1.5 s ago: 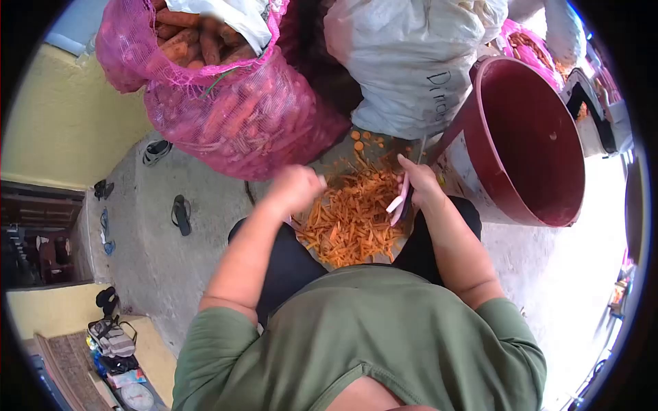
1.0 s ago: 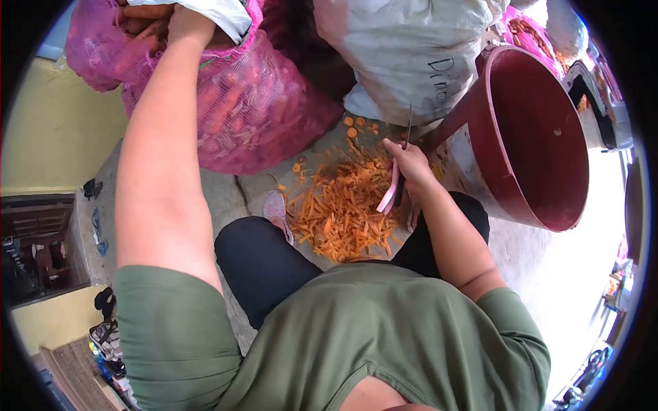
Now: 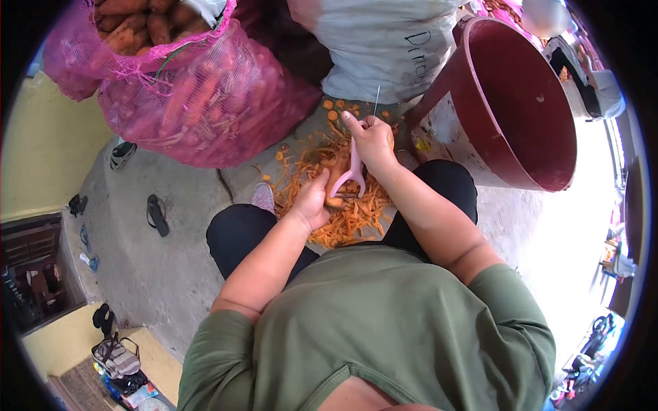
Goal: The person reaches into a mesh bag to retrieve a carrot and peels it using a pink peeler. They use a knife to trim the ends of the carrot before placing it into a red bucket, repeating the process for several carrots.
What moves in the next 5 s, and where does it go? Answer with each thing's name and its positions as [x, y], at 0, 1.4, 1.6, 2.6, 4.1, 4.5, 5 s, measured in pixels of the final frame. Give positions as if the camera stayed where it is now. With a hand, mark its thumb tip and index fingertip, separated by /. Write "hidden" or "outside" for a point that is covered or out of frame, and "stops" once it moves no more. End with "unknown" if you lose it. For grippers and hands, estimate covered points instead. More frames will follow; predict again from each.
pink peeler: [354, 170] [361, 155] [377, 137] [354, 174] [371, 141] [368, 151] [374, 139]
black-handled knife: [374, 111] [396, 108] [410, 107] [380, 119] [406, 104] [397, 111] [410, 108]
tapered carrot: [337, 177] [334, 193] [344, 192] [337, 189] [343, 200] stops
left hand: [325, 167]/[342, 171] [328, 174]/[344, 178] [336, 179]/[350, 185] [330, 174]/[347, 181] [336, 184]/[351, 193] stops
right hand: [347, 114]/[359, 131] [365, 106]/[376, 123] [377, 102]/[387, 119] [349, 128]/[360, 138] [381, 103]/[388, 112] [372, 111]/[381, 122] [381, 106]/[388, 117]

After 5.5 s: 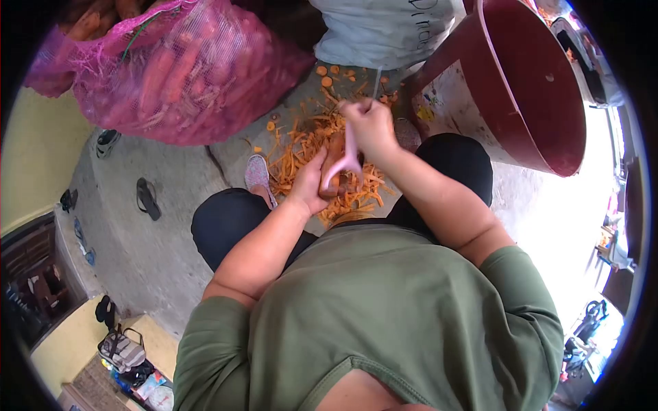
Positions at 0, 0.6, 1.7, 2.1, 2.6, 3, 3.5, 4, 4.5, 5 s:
pink peeler: [350, 159] [368, 116] [347, 168] [353, 153] [373, 125] [385, 181] [380, 181] [377, 170] [384, 186] [380, 190]
black-handled knife: [376, 88] [405, 75] [364, 95] [375, 90] [398, 81] [342, 147] [342, 142] [339, 106] [332, 146] [334, 153]
tapered carrot: [333, 167] [343, 176] [334, 165] [336, 168] [334, 168] [311, 147] [349, 170] [330, 139] [315, 150] [316, 149]
left hand: [327, 146]/[346, 151] [336, 157]/[354, 163] [328, 152]/[348, 157] [328, 152]/[343, 160] [343, 161]/[344, 159] [325, 153]/[317, 143] [354, 180]/[350, 161] [317, 155]/[313, 139] [327, 162]/[321, 150] [324, 164]/[312, 151]
right hand: [344, 104]/[354, 115] [376, 77]/[384, 88] [337, 118]/[345, 125] [345, 103]/[353, 111] [374, 84]/[378, 93] [342, 167]/[355, 162] [346, 168]/[355, 158] [333, 147]/[333, 140] [344, 172]/[353, 165] [341, 176]/[351, 172]

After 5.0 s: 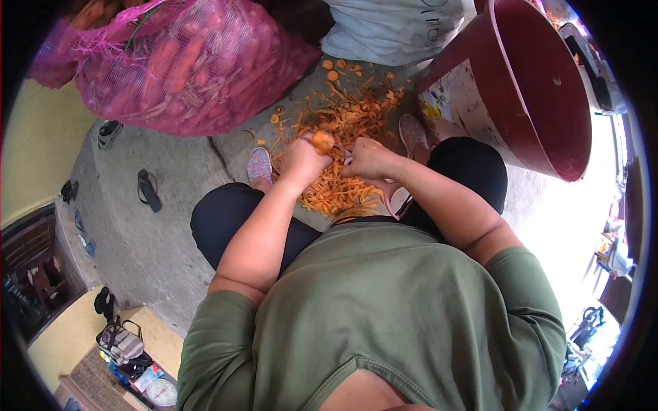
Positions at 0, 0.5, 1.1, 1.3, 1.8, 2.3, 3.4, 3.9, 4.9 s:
pink peeler: [386, 187] [378, 188] [384, 189] [390, 187] [392, 188] [390, 187] [401, 175] [391, 169] [364, 136]
black-handled knife: [340, 148] [322, 139] [338, 147] [340, 147] [345, 142] [341, 146] [354, 131] [360, 119] [405, 73]
tapered carrot: [322, 143] [330, 150] [326, 149] [318, 146] [317, 140] [321, 141] [564, 87] hidden hidden
left hand: [329, 158]/[318, 145] [338, 166]/[327, 157] [330, 163]/[318, 156] [329, 163]/[324, 156] [335, 149]/[329, 140] [335, 154]/[332, 145] outside unknown
right hand: [346, 171]/[357, 167] [342, 171]/[355, 167] [345, 172]/[358, 167] [352, 174]/[365, 167] [356, 166]/[369, 163] [353, 169]/[367, 164] [370, 158]/[380, 153] [364, 140]/[374, 138] [368, 85]/[371, 94]

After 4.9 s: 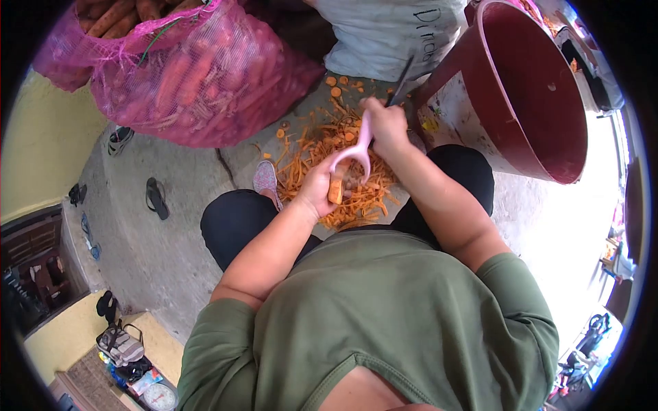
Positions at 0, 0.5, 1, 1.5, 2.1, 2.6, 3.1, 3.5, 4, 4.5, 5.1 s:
pink peeler: [361, 148] [372, 129] [386, 145] [367, 159] [381, 129] [356, 167] [373, 139] [362, 163] [372, 142] [364, 155] [358, 166]
black-handled knife: [398, 87] [414, 94] [405, 91] [390, 102] [416, 87] [372, 105] [409, 85] [382, 98] [400, 91] [387, 99] [374, 108]
short carrot: [337, 183] [342, 182] [332, 165] [341, 163] [351, 176] [345, 176] [345, 184] [339, 180] [339, 183] [339, 187] [345, 194]
left hand: [336, 151]/[351, 159] [338, 155]/[352, 165] [315, 159]/[318, 159] [330, 156]/[343, 159] [340, 170]/[352, 174] [335, 165]/[351, 171] [334, 163]/[353, 175] [330, 163]/[345, 170] [333, 162]/[349, 176] [334, 166]/[348, 175] [337, 166]/[352, 177]
right hand: [364, 100]/[367, 108] [388, 94]/[390, 104] [386, 102]/[389, 122] [366, 101]/[373, 121] [394, 82]/[400, 102] [353, 115]/[360, 131] [384, 92]/[387, 107] [361, 107]/[370, 124] [378, 93]/[388, 113] [362, 102]/[378, 120] [356, 110]/[370, 127]

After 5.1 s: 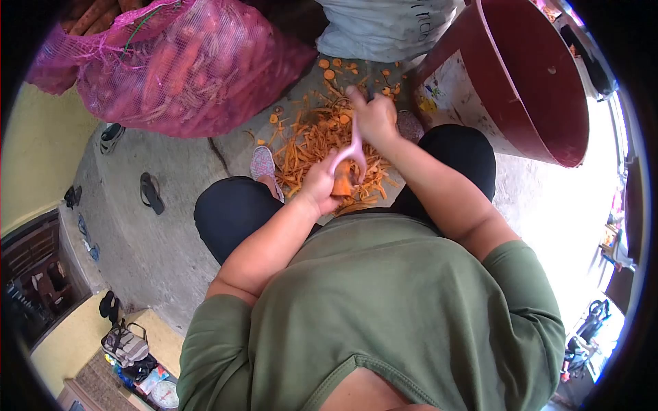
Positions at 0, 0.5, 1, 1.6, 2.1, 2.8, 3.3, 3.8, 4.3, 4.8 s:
pink peeler: [355, 148] [371, 115] [393, 148] [378, 126] [363, 167] [382, 124] [374, 138] [373, 135] [373, 133] [361, 178]
black-handled knife: [370, 87] [407, 70] [421, 98] [418, 83] [382, 98] [423, 80] [405, 85] [402, 88] [410, 79] [372, 105]
short carrot: [342, 177] [345, 178] [333, 183] [347, 193] [337, 183] [347, 191] stops
left hand: [333, 148]/[349, 159] [338, 154]/[354, 167] [324, 155]/[342, 165] [343, 168]/[358, 178] [332, 158]/[349, 166] [340, 163]/[355, 175] [336, 161]/[349, 172] [344, 161]/[354, 173] [336, 160]/[354, 170] [329, 155]/[353, 168]
right hand: [352, 90]/[366, 107] [385, 67]/[398, 86] [394, 102]/[397, 130] [390, 83]/[389, 102] [361, 108]/[366, 124] [397, 76]/[393, 95] [382, 87]/[386, 107] [382, 87]/[390, 105] [383, 85]/[393, 104] [350, 120]/[361, 139]

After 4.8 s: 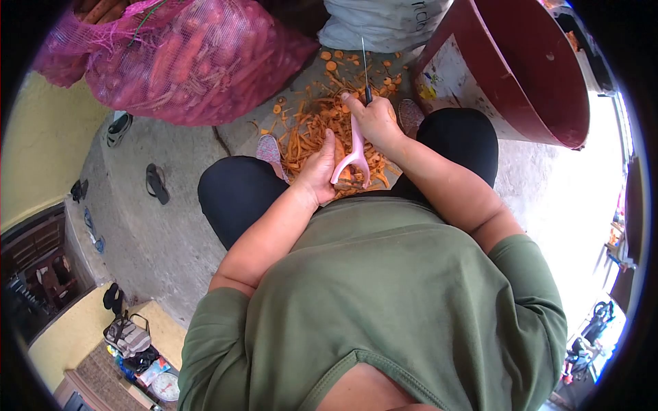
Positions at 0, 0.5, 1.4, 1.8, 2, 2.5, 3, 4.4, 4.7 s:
pink peeler: [357, 154] [372, 107] [362, 136] [357, 148] [370, 115] [367, 118] [371, 118] [411, 180] [399, 181]
black-handled knife: [366, 83] [408, 58] [380, 74] [373, 79] [403, 59] [397, 59] [396, 59] [355, 139] [346, 140]
short carrot: [341, 164] [343, 167] [344, 170] [343, 166] [344, 165] [348, 172] [345, 158] [328, 141] [362, 163]
left hand: [326, 132]/[349, 145] [338, 138]/[354, 159] [342, 142]/[354, 150] [337, 141]/[352, 148] [339, 143]/[354, 149] [346, 145]/[360, 148] [359, 169]/[352, 157] [348, 148]/[339, 153] [373, 174]/[365, 165]
right hand: [344, 97]/[356, 117] [377, 65]/[387, 84] [356, 82]/[369, 99] [351, 89]/[364, 105] [377, 65]/[385, 84] [373, 67]/[386, 82] [373, 67]/[382, 84] [360, 158]/[377, 160] [362, 167]/[374, 160]

